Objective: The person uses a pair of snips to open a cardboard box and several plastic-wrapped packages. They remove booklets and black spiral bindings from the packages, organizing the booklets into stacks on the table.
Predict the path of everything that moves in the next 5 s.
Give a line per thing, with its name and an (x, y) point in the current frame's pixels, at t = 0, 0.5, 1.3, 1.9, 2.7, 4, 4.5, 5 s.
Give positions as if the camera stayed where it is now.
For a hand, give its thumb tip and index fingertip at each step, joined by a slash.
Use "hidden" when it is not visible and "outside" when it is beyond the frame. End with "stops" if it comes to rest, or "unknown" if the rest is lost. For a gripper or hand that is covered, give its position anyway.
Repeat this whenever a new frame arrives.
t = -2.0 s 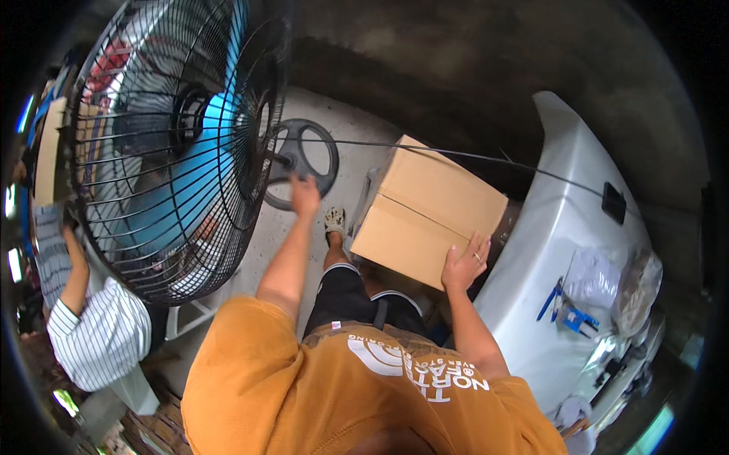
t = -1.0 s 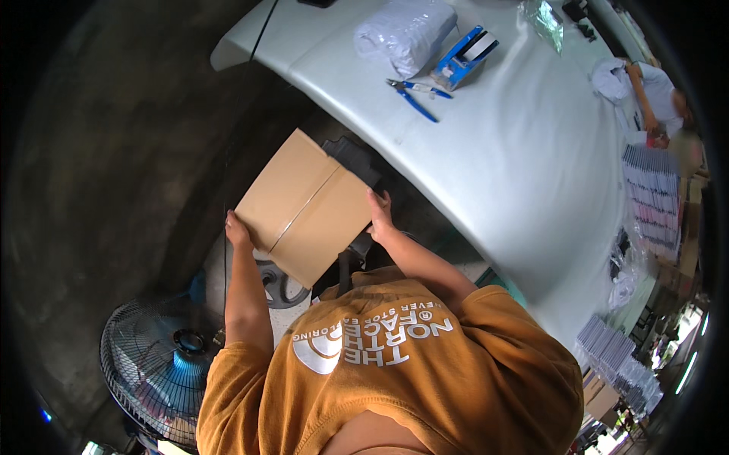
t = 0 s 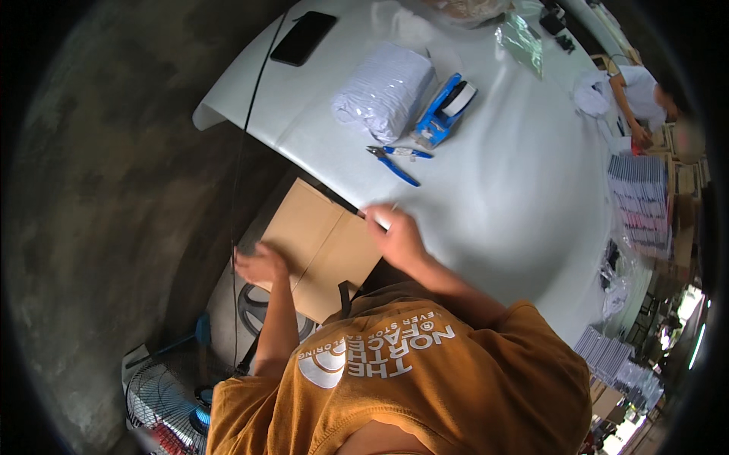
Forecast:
brown cardboard box: (318, 248) (318, 248) (304, 260) (330, 261) (319, 267) (318, 275) (293, 278) (285, 279)
blue-handled snips: (396, 162) (339, 230) (335, 260) (315, 259) (292, 258) (318, 315) (273, 323) (270, 311)
left hand: (257, 242)/(242, 250) (351, 221)/(338, 207) (331, 268)/(327, 244) (331, 215)/(330, 211) (295, 264)/(290, 255) (320, 318)/(318, 311) (275, 318)/(272, 310) (278, 308)/(274, 298)
right hand: (369, 225)/(368, 206) (348, 239)/(344, 237) (340, 218)/(353, 196) (350, 220)/(351, 205) (350, 244)/(347, 227) (372, 297)/(376, 293) (317, 226)/(323, 235) (322, 217)/(332, 231)

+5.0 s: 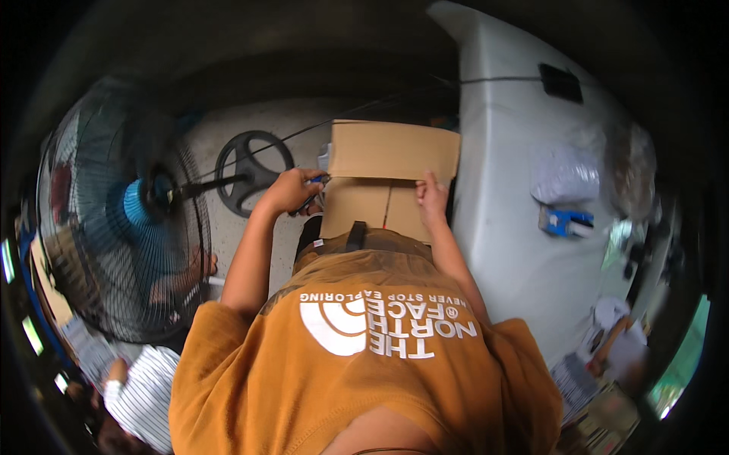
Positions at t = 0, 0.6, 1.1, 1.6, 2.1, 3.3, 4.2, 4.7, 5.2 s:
brown cardboard box: (390, 180) (391, 182) (402, 172) (399, 167) (388, 153) (388, 166) (385, 169) (388, 175) (388, 175)
blue-handled snips: (317, 182) (457, 181) (433, 198) (413, 135) (284, 101) (295, 115) (379, 211) (287, 212) (278, 237)
thick stack of clear plastic sleeves: hidden hidden hidden hidden hidden hidden (391, 213) (402, 204) (418, 202)
left hand: (322, 187)/(322, 176) (457, 178)/(455, 168) (443, 182)/(436, 176) (418, 137)/(395, 127) (268, 91)/(284, 101) (284, 106)/(295, 114) (370, 234)/(373, 217) (296, 228)/(287, 214) (286, 254)/(281, 239)
right hand: (428, 170)/(420, 186) (399, 175)/(393, 190) (414, 169)/(410, 172) (384, 123)/(406, 98) (385, 126)/(405, 92) (372, 132)/(380, 104) (386, 172)/(389, 155) (395, 169)/(399, 152) (406, 175)/(409, 162)

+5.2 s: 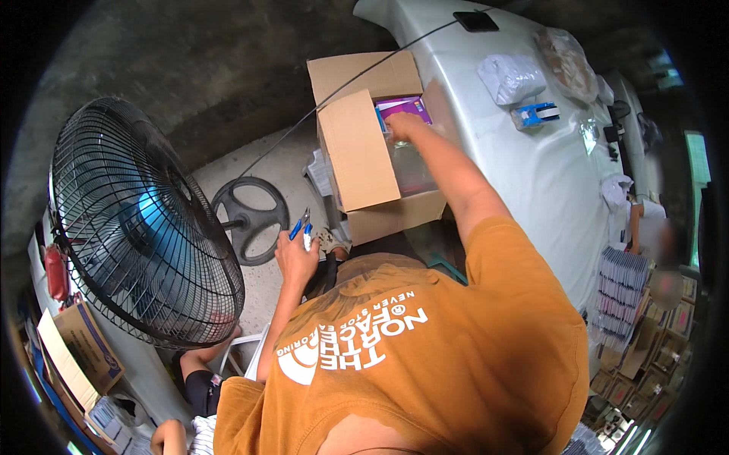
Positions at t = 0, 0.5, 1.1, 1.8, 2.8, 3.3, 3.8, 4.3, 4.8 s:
blue-handled snips: (302, 227) (323, 198) (366, 151) (384, 151) stops
thick stack of clear plastic sleeves: (412, 165) (473, 109) (507, 182) (499, 186) (524, 203) (565, 102) (536, 74) stops
single clear plastic sleeve: hidden hidden hidden hidden (575, 243) (593, 232) (560, 239) (545, 252) (548, 301)
thin stack of clear plastic sleeves: (590, 136) (590, 136) (590, 136) (590, 136) (590, 136) (590, 136) (590, 136) (585, 121) (591, 248)
left hand: (315, 242)/(305, 230) (335, 212)/(328, 198) (372, 170)/(361, 153) (464, 168)/(471, 155) (555, 223)/(555, 195) (570, 81)/(564, 78) (574, 114)/(563, 95) (573, 108)/(568, 101) (573, 233)/(573, 236)
right hand: (394, 139)/(391, 129) (502, 102)/(502, 90) (537, 195)/(548, 193) (497, 194)/(498, 190) (582, 250)/(582, 244) (588, 255)/(586, 255) (557, 263)/(551, 261) (551, 280)/(546, 283) (550, 321)/(545, 319)

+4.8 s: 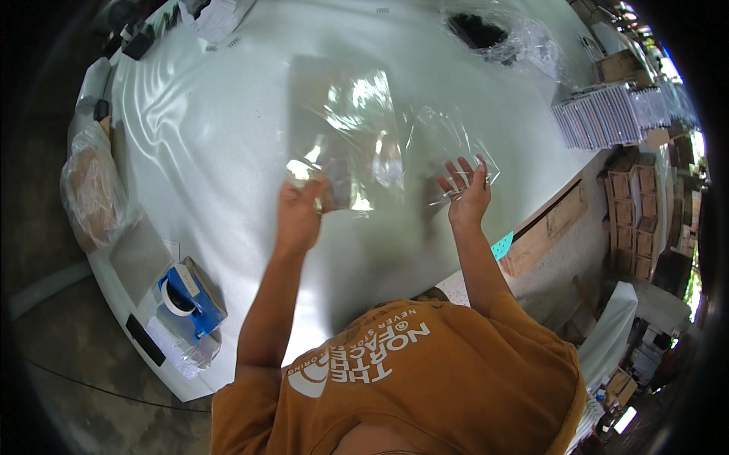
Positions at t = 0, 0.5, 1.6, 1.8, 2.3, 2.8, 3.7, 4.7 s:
blue-handled snips: (313, 392) (313, 392) (313, 392) (313, 392) (313, 392) (313, 392) (303, 410) (297, 420)
thin stack of clear plastic sleeves: (342, 134) (376, 138) (187, 108) (164, 113) (161, 112) (145, 146) stops
left hand: (323, 180)/(327, 169) (341, 169)/(344, 156) (276, 269)/(252, 261) (299, 299)/(280, 291) (300, 298)/(281, 290) (292, 318)/(274, 318) (310, 386)/(303, 396) (308, 382)/(300, 393)
right hand: (482, 167)/(476, 156) (424, 175)/(408, 148) (219, 94)/(220, 90) (177, 96)/(178, 91) (163, 76)/(184, 51) (246, 260)/(232, 240) (277, 370)/(258, 357) (292, 372)/(272, 376)

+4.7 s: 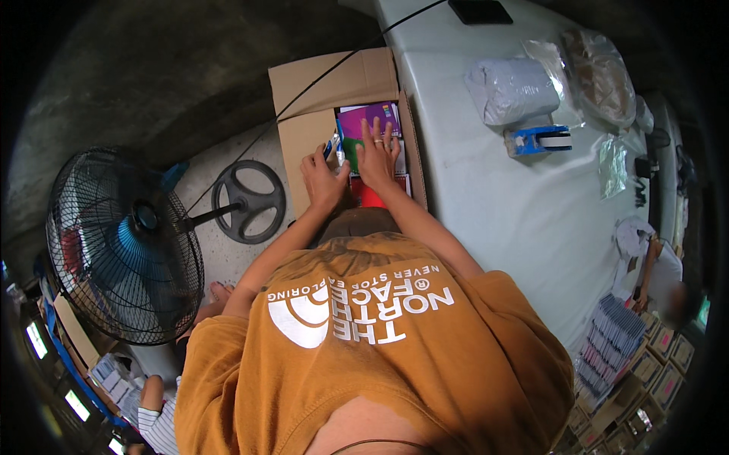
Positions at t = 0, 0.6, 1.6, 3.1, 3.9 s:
blue-handled snips: (334, 149) (368, 210) stops
blue tape dispenser: (538, 141) (538, 141) (504, 158) (325, 165) (319, 157)
green booklet: (354, 157) (373, 160) (369, 186) (374, 196) hidden
left hand: (344, 165)/(323, 145) (332, 167)/(326, 163) (355, 192)/(349, 184) (345, 239)/(346, 228) (333, 204)/(320, 191)
right hand: (358, 147)/(365, 121) (360, 206)/(364, 177) (472, 199)/(496, 191) (462, 338)/(479, 342) (372, 220)/(372, 192)

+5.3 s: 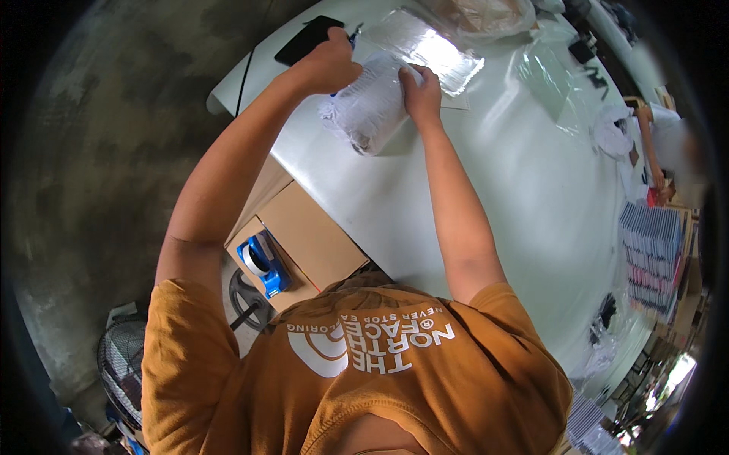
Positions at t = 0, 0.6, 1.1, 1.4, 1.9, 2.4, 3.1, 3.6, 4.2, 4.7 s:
blue-handled snips: (352, 38) (396, 169) (391, 211) (387, 236) (357, 187) (334, 152) stops
white plastic-wrapped package: (370, 105) (410, 195) (411, 195) (401, 187) (410, 192) (403, 187) (414, 190) (393, 183) (398, 165) (417, 179)
left hand: (355, 66)/(334, 41) (391, 172)/(389, 159) (410, 196)/(411, 188) (380, 247)/(388, 233) (411, 194)/(417, 185) (387, 149)/(373, 127) (421, 183)/(397, 147) (420, 168)/(392, 137) (415, 168)/(397, 134) (428, 164)/(393, 138)
right hand: (402, 70)/(413, 65) (448, 152)/(445, 150) (448, 146)/(443, 142) (446, 146)/(442, 142) (448, 148)/(446, 141) (421, 192)/(443, 149) (436, 163)/(440, 152) (433, 140)/(433, 131) (393, 221)/(403, 197) (390, 235)/(403, 215)

